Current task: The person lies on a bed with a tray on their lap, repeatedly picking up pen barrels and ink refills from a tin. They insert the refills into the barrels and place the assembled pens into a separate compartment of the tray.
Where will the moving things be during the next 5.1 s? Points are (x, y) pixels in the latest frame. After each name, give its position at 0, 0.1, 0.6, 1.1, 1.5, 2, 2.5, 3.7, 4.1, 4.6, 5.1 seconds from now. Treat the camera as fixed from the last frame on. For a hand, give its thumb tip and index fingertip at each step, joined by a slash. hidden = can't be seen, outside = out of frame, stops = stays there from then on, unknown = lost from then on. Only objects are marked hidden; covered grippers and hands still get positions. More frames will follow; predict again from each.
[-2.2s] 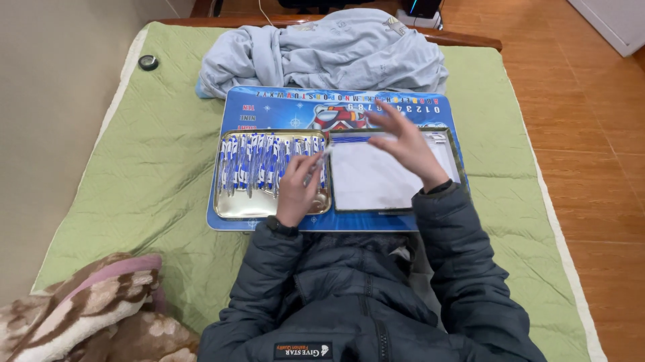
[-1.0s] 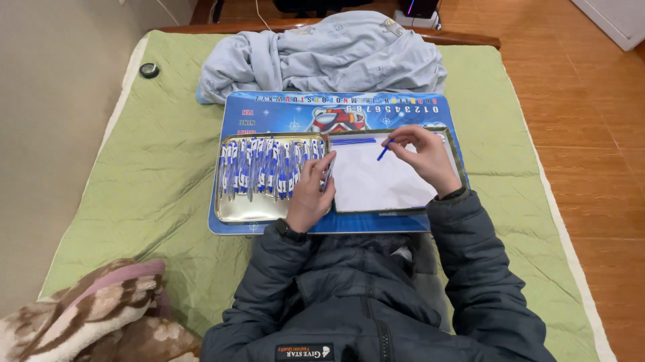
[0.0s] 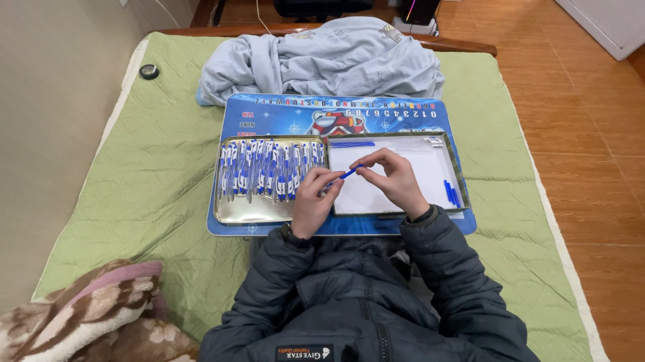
clear pen barrel with white clip: (326, 187) (327, 187) (326, 187) (326, 187) (330, 186) (345, 182) (346, 187) (312, 165) (226, 155) hidden hidden
blue pen plunger: (349, 173) (349, 173) (347, 173) (348, 173) (346, 178) (365, 180) (364, 187) hidden hidden hidden hidden
left hand: (342, 181)/(345, 174) (342, 182)/(344, 174) (341, 181)/(342, 174) (342, 181)/(343, 174) (347, 185)/(342, 168) (344, 186)/(348, 178) (346, 188)/(352, 184) (309, 174)/(312, 165) (233, 160)/(226, 152) (248, 158)/(232, 144) (271, 159)/(271, 153)
right hand: (356, 171)/(360, 163) (355, 173)/(358, 166) (358, 169)/(354, 163) (355, 169)/(355, 160) (349, 180)/(349, 174) (369, 180)/(361, 171) (368, 186)/(358, 183) (388, 173)/(368, 162) (409, 176)/(401, 170) (418, 171)/(411, 168) (405, 152)/(406, 145)

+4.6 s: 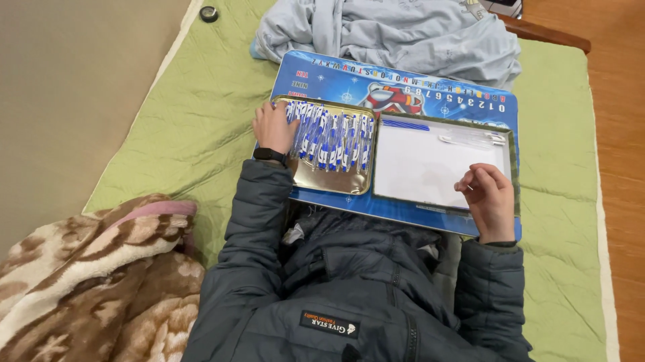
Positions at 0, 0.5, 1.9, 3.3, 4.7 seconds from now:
clear pen barrel with white clip: (453, 141) (453, 141) (400, 208) (396, 206) (388, 192)
left hand: (298, 123)/(285, 106) (324, 128)/(324, 122) (393, 209)/(398, 199) (395, 209)/(400, 200) (392, 201)/(394, 196)
right hand: (480, 171)/(472, 166) (465, 147)/(467, 139) (448, 192)/(455, 207) (489, 194)/(489, 189) (387, 198)/(390, 191)

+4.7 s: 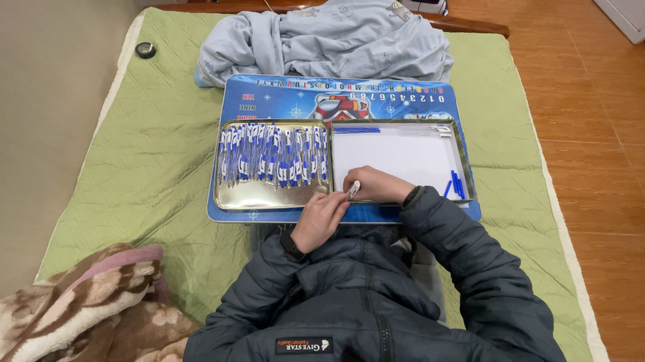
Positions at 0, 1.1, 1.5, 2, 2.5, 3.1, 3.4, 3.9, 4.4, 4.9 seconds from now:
clear pen barrel with white clip: (349, 194) (336, 176) (336, 177) (333, 178) (323, 174) (327, 173) (329, 174) (317, 171) (323, 172) (333, 176)
blue ink refill: hidden hidden hidden hidden hidden hidden (352, 126) (360, 123) (386, 150) (390, 148)
left hand: (348, 203)/(350, 198) (328, 184)/(338, 171) (327, 185)/(337, 172) (330, 186)/(334, 171) (324, 182)/(322, 174) (327, 183)/(326, 173) (329, 183)/(327, 173) (322, 180)/(319, 168) (326, 181)/(327, 160) (351, 176)/(353, 166)
right hand: (347, 200)/(348, 193) (359, 168)/(356, 166) (357, 167)/(355, 164) (352, 170)/(348, 165) (365, 128)/(368, 126) (366, 128)/(366, 130) (366, 127)/(366, 130) (369, 141)/(371, 132) (384, 154)/(378, 145) (400, 143)/(406, 131)

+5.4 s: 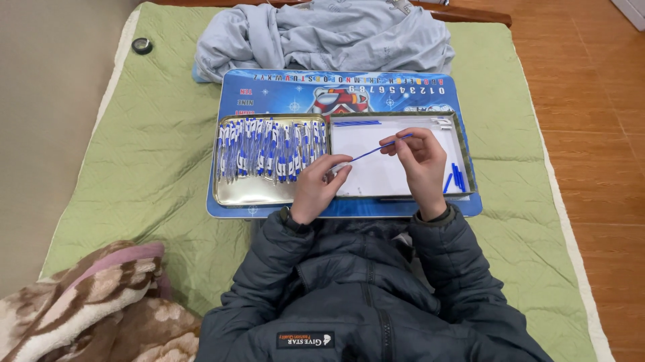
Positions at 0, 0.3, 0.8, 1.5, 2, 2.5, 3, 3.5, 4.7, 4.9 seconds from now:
clear pen barrel with white clip: (332, 172) (331, 168) (334, 172) (332, 167) (333, 168) (335, 168) (334, 169) (336, 169) (350, 179) (349, 179)
left hand: (349, 169)/(353, 161) (346, 166)/(350, 158) (351, 170)/(353, 163) (344, 167)/(347, 153) (346, 167)/(349, 155) (348, 168)/(351, 156) (348, 169)/(351, 157) (348, 169)/(353, 158) (365, 180)/(369, 171) (367, 181)/(370, 171)
right hand: (397, 140)/(399, 136) (389, 146)/(390, 141) (389, 141)/(402, 127) (418, 149)/(418, 143) (441, 163)/(443, 163) (447, 160)/(450, 163) (447, 173)/(455, 170) (447, 176)/(449, 168) (384, 170)/(385, 163) (380, 173)/(380, 165)

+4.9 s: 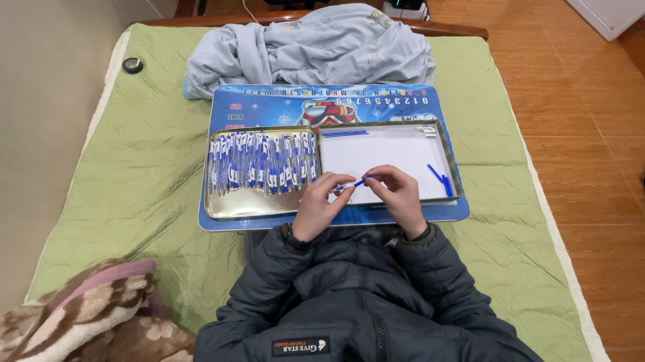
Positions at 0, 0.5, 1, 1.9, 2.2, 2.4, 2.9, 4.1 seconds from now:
left hand: (355, 189)/(357, 179) (353, 189)/(356, 180) (351, 187)/(354, 180) (354, 193)/(351, 173) (354, 195)/(350, 174) (354, 196)/(350, 174) (339, 189)/(343, 180) (347, 192)/(352, 177)
right hand: (367, 181)/(367, 174) (370, 178)/(372, 171) (368, 181)/(363, 173) (355, 189)/(353, 185) (355, 190)/(352, 187) (355, 192)/(352, 189) (364, 188)/(361, 184) (374, 177)/(353, 181)

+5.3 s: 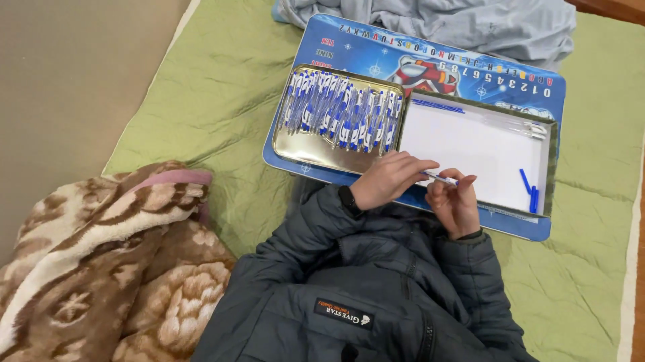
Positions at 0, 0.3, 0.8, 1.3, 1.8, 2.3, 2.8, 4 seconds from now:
clear pen barrel with white clip: (433, 175) (370, 122) hidden hidden hidden hidden hidden hidden
left hand: (426, 176)/(436, 163) (372, 128)/(379, 122) (354, 103)/(344, 87) (342, 150)/(350, 126) (355, 149)/(358, 119) (364, 148)/(366, 132) (366, 149)/(371, 141) (401, 162)/(410, 152)
right hand: (475, 176)/(443, 173) (493, 168)/(454, 157) (492, 172)/(468, 169) (495, 174)/(474, 175) (495, 169)/(476, 170) (528, 155)/(528, 151) (518, 141)/(526, 132) (435, 166)/(427, 148)

